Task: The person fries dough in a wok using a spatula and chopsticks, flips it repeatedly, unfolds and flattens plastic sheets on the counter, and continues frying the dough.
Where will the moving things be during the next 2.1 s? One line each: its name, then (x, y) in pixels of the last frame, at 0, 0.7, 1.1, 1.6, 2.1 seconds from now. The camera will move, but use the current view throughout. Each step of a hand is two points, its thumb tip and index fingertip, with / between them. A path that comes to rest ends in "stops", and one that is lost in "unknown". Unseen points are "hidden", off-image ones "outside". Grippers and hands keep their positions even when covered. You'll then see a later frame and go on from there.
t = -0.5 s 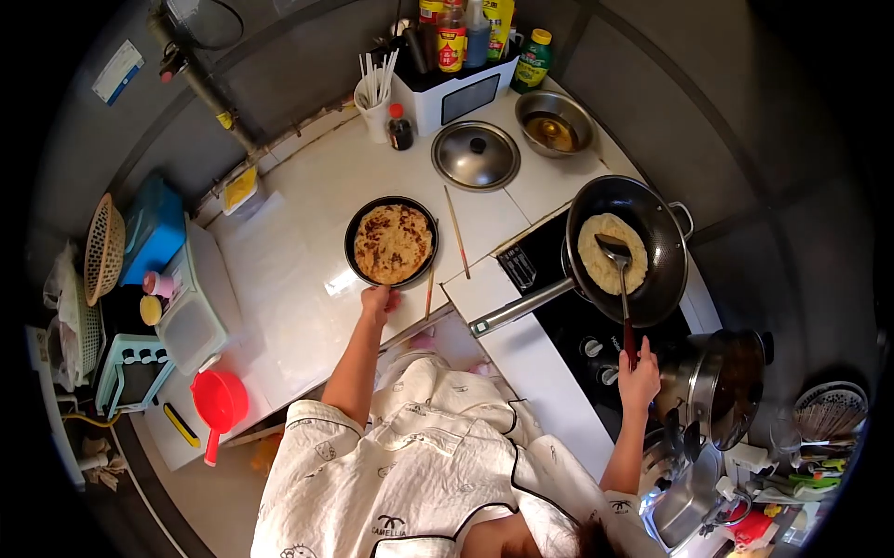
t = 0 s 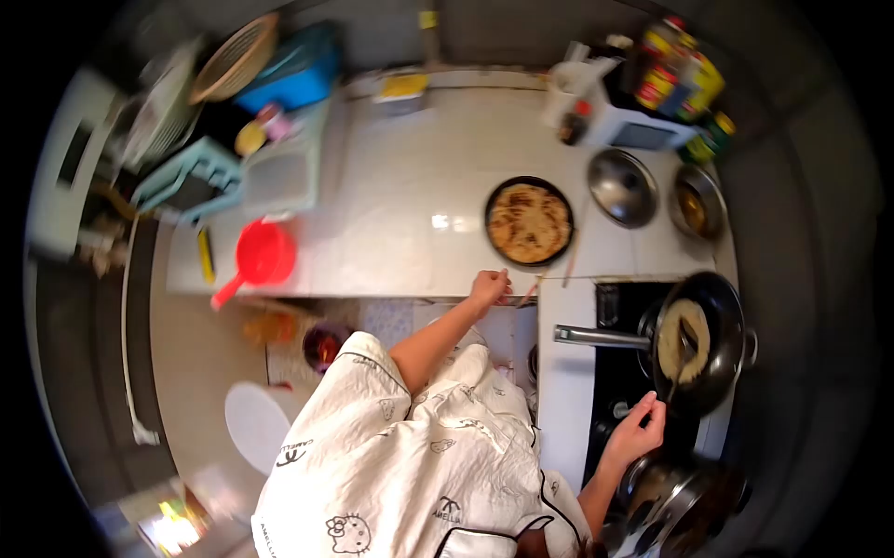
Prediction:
metal spatula with red handle: (676, 374) (526, 442) hidden hidden hidden
left hand: (505, 271)/(508, 285) (358, 348)/(361, 348) (276, 410)/(278, 409) (300, 415)/(305, 415) (261, 351)/(259, 352)
right hand: (646, 397)/(640, 406) (385, 399)/(386, 375) (253, 393)/(248, 376) (251, 363)/(249, 350) (258, 318)/(260, 298)

